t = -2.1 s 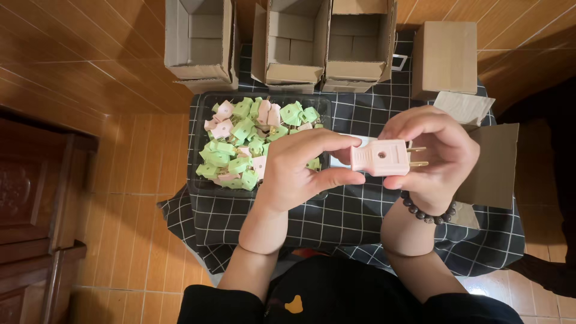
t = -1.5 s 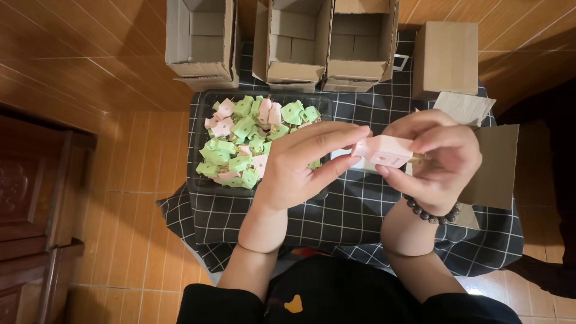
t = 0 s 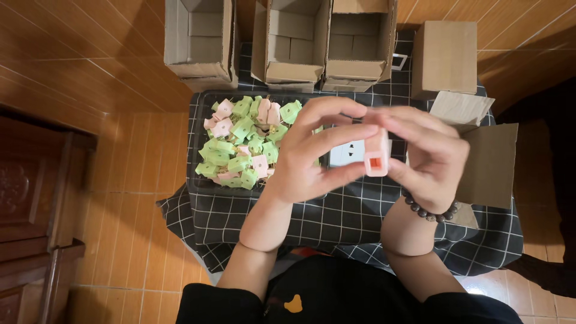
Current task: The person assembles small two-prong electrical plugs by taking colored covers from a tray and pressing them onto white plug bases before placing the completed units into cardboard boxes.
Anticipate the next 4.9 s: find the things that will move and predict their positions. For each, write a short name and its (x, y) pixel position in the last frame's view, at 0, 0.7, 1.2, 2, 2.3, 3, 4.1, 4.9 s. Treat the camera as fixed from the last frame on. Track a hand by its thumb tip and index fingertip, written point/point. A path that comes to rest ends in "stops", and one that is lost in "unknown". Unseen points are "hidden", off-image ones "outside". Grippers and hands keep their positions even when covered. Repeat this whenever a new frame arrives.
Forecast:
pink two-prong plug: (376, 151) (377, 155) (377, 155) (373, 152) (375, 155) (373, 152) (360, 151) (370, 132)
white double socket: (355, 151) (355, 151) (355, 151) (355, 151) (355, 151) (355, 151) (355, 151) (375, 154)
left hand: (371, 163)/(376, 130) (373, 170)/(360, 128) (366, 176)/(359, 129) (370, 165)/(360, 141) (369, 185)/(349, 139) (362, 164)/(360, 146) (372, 170)/(359, 132) (379, 144)/(374, 115)
right hand: (384, 162)/(387, 119) (388, 166)/(401, 128) (390, 173)/(400, 143) (383, 148)/(383, 121) (402, 174)/(393, 139) (391, 152)/(395, 124) (367, 144)/(361, 119) (356, 178)/(375, 149)

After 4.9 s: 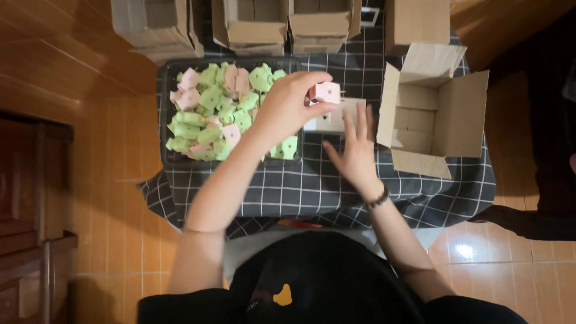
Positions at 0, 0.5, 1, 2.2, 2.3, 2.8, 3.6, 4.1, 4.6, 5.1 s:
pink two-prong plug: (326, 93) hidden hidden hidden hidden (350, 106) (326, 99) (334, 101) (342, 104) (341, 143)
white double socket: (335, 116) (342, 112) (347, 114) (319, 100) (318, 100) (346, 109) (336, 110) (345, 110) (346, 114) (330, 124)
left hand: (336, 104)/(329, 74) (326, 114)/(326, 108) (335, 101)/(332, 103) (366, 101)/(367, 100) (362, 102)/(361, 103) (349, 119)/(349, 98) (336, 107)/(336, 102) (337, 106)/(337, 104) (351, 122)/(341, 100) (347, 156)/(333, 129)
right hand: (325, 145)/(340, 113) (330, 130)/(345, 97) (333, 129)/(345, 101) (335, 129)/(362, 94) (336, 126)/(363, 93) (339, 122)/(364, 89) (340, 123)/(366, 92) (337, 125)/(361, 93) (338, 126)/(363, 94) (342, 179)/(352, 150)

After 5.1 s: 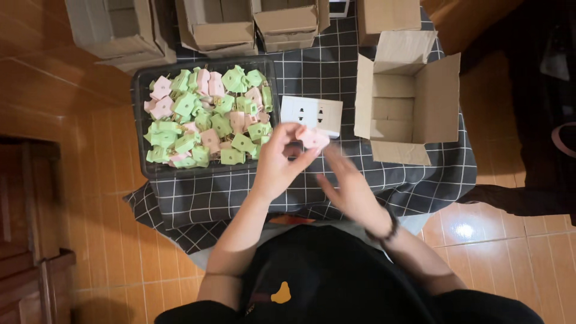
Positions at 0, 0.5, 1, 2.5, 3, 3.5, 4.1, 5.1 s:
pink two-prong plug: (313, 138) (394, 97) (382, 88) (358, 91) hidden hidden hidden hidden
pink two-prong plug: (238, 121) (238, 121) (238, 121) hidden (314, 120) (319, 114) (316, 115) (305, 111)
left hand: (318, 151)/(302, 125) (332, 184)/(330, 145) (324, 209)/(332, 189) (225, 111)/(231, 124) (273, 145)/(264, 112) (275, 125)/(261, 89) (265, 123)/(247, 89) (249, 114)/(234, 86)
right hand: (320, 173)/(326, 144) (384, 111)/(388, 102) (378, 87)/(384, 91) (400, 123)/(428, 85) (289, 159)/(294, 89) (295, 131)/(296, 109) (296, 124)/(296, 92) (283, 127)/(283, 103)

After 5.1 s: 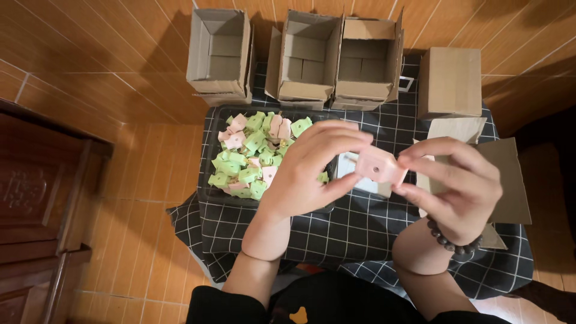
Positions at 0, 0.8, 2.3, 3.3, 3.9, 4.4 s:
pink two-prong plug: (379, 167) (374, 165) (365, 170) (378, 174) (377, 162) (380, 171)
left hand: (361, 167)/(365, 144) (358, 172)/(361, 142) (369, 197)/(359, 158) (374, 202)/(362, 166) (361, 168)/(365, 148) (367, 191)/(363, 156)
right hand: (395, 186)/(402, 166) (391, 175)/(403, 152) (385, 192)/(387, 157) (388, 201)/(399, 161) (382, 172)/(399, 148) (389, 191)/(395, 150)

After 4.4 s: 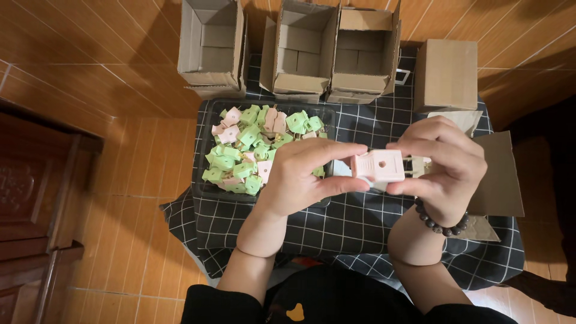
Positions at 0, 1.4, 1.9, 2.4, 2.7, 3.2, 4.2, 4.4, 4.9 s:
pink two-prong plug: (379, 166) (364, 160) (362, 163) (372, 163) (368, 158) (371, 156) (374, 161) stops
left hand: (366, 186)/(362, 150) (371, 176)/(357, 135) (365, 179)/(358, 141) (371, 187)/(364, 143) (364, 187)/(358, 143) (356, 164)/(361, 143) (355, 172)/(358, 140) (353, 169)/(354, 138) (355, 161)/(359, 134)
right hand: (388, 186)/(394, 144) (384, 166)/(389, 143) (378, 174)/(387, 150) (388, 180)/(399, 152) (386, 167)/(391, 151) (389, 161)/(398, 143) (387, 181)/(400, 171) (383, 173)/(403, 165) (381, 178)/(412, 164)

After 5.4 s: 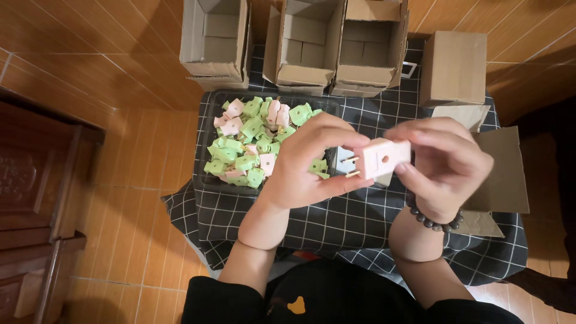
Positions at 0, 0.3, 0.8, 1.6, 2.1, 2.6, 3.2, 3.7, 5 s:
pink two-prong plug: (382, 157) (376, 161) (387, 151) (378, 156) (353, 143) (372, 158) (378, 154) (382, 151) hidden
white double socket: (349, 163) (349, 163) (349, 163) (349, 163) (376, 162) (373, 162) (349, 148) (372, 171) (369, 159)
left hand: (372, 179)/(366, 143) (380, 182)/(378, 154) (364, 160)/(372, 144) (382, 168)/(381, 148) (374, 168)/(369, 120) (367, 167)/(366, 155) (382, 166)/(375, 166) (387, 169)/(379, 153) (356, 152)/(360, 147)
right hand: (397, 162)/(416, 138) (372, 159)/(379, 132) (398, 155)/(422, 131) (417, 169)/(370, 123) (347, 180)/(356, 150) (355, 180)/(378, 141) (360, 179)/(380, 145) (356, 183)/(378, 149) (357, 180)/(378, 144)

